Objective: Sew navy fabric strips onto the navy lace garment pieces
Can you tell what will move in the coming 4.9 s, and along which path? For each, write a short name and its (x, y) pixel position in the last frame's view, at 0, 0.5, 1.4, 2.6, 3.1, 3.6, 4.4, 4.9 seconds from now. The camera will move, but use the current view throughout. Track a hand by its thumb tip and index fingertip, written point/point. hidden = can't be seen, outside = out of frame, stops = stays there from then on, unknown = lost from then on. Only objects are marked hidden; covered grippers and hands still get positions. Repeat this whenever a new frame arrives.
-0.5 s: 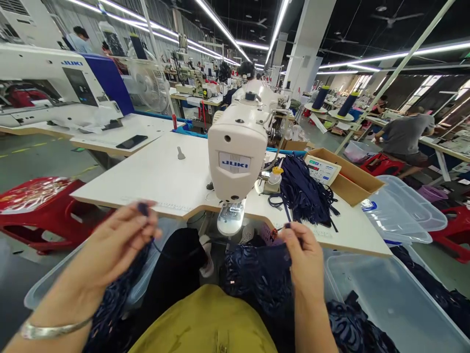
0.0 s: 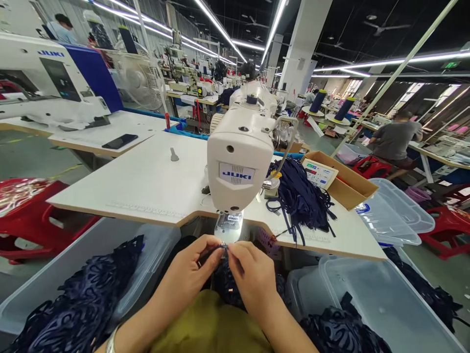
navy lace bra piece: (228, 279) (219, 268) (220, 262) (217, 261) (220, 259) (222, 257) (232, 259) (233, 259)
navy fabric strap: (224, 249) hidden hidden (234, 252) (244, 256) (247, 257) (243, 222) (241, 224)
left hand: (222, 251)/(222, 251) (207, 257)/(219, 247) unknown
right hand: (234, 254)/(225, 250) (226, 249)/(219, 241) (220, 268)/(217, 264) (220, 267)/(222, 264) (229, 268)/(232, 272) (230, 270)/(232, 265) (236, 228)/(237, 229) (245, 228)/(254, 213)

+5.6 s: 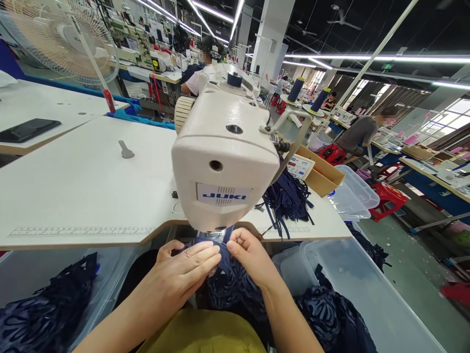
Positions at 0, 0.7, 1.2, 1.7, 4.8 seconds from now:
navy lace bra piece: (231, 282) (229, 283) (224, 283) (222, 279) (124, 297)
left hand: (200, 270)/(220, 259) (206, 269)/(223, 255) (212, 265)/(223, 250) (216, 259)/(223, 242) (131, 310)/(128, 321)
right hand: (228, 243)/(230, 243) (224, 242)/(229, 224) (227, 228)/(222, 217) (224, 221)/(219, 223) (222, 270)/(223, 269)

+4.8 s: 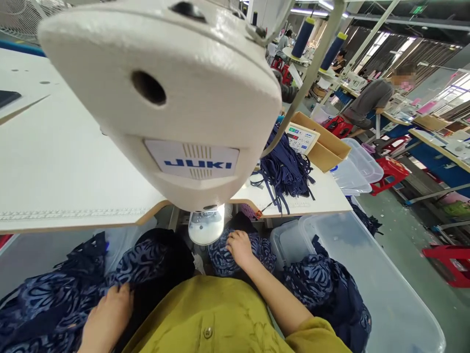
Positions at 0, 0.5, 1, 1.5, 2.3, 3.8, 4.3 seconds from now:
navy lace bra piece: (121, 275) (88, 291) stops
navy lace bra piece: (235, 255) (226, 255) (235, 253) (224, 265) (222, 263) (219, 262) (230, 259)
left hand: (137, 282)/(135, 291) (195, 244)/(196, 239) (195, 286)/(197, 274) (206, 259)/(208, 246) (200, 243)/(207, 224) (203, 243)/(204, 222) (191, 250)/(199, 239)
right hand: (223, 245)/(223, 244) (246, 255)/(243, 261) (189, 291)/(181, 267) (220, 225)/(224, 231) (221, 210)/(217, 218) (227, 209)/(224, 205) (249, 230)/(250, 228)

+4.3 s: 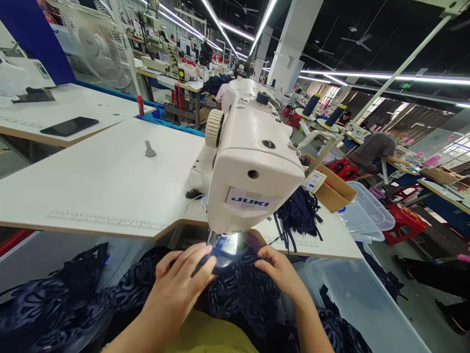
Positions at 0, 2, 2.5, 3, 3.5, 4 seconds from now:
navy lace bra piece: (239, 289) (233, 276) (238, 279) (243, 282) (236, 283) (233, 285)
navy fabric strap: hidden hidden hidden (298, 219) (255, 247) (248, 230)
right hand: (258, 262)/(258, 260) (244, 227)/(242, 232) (299, 203)/(297, 199) (301, 212)/(298, 216) (254, 247)/(251, 251) (239, 238)/(242, 239)

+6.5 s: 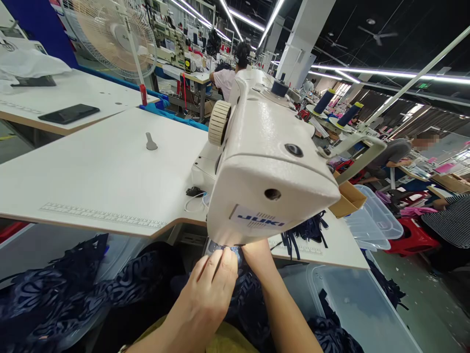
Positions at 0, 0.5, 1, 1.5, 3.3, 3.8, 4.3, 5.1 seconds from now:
navy lace bra piece: (244, 294) (246, 297) (241, 299) (242, 302) (228, 270) (235, 287) (244, 313) (229, 324)
navy fabric strap: hidden hidden hidden hidden (244, 236) (289, 257) (236, 278) (230, 287)
right hand: (236, 228)/(228, 220) (236, 228)/(228, 217) (234, 227)/(226, 217) (237, 231)/(230, 233) (236, 220)/(232, 224) (364, 234)/(353, 239) (258, 279)/(249, 267) (234, 294)/(230, 294)

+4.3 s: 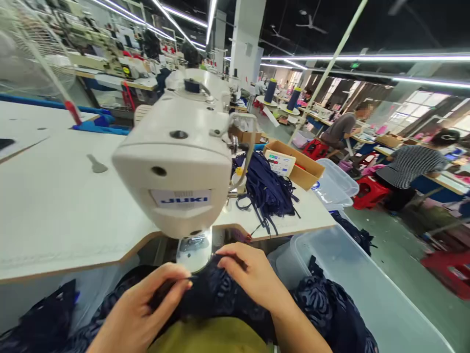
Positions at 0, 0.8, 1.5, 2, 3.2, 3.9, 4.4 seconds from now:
navy lace bra piece: (217, 292) (206, 307) (210, 302) (200, 308) (196, 300) (211, 288) (215, 285)
navy fabric strap: (206, 267) (203, 277) (207, 274) (215, 263) (212, 260) (212, 239) hidden
right hand: (226, 260)/(217, 254) (207, 282)/(204, 283) (206, 277)/(209, 266) (205, 290)/(202, 279) (202, 268)/(198, 266) (205, 248)/(209, 238) unknown

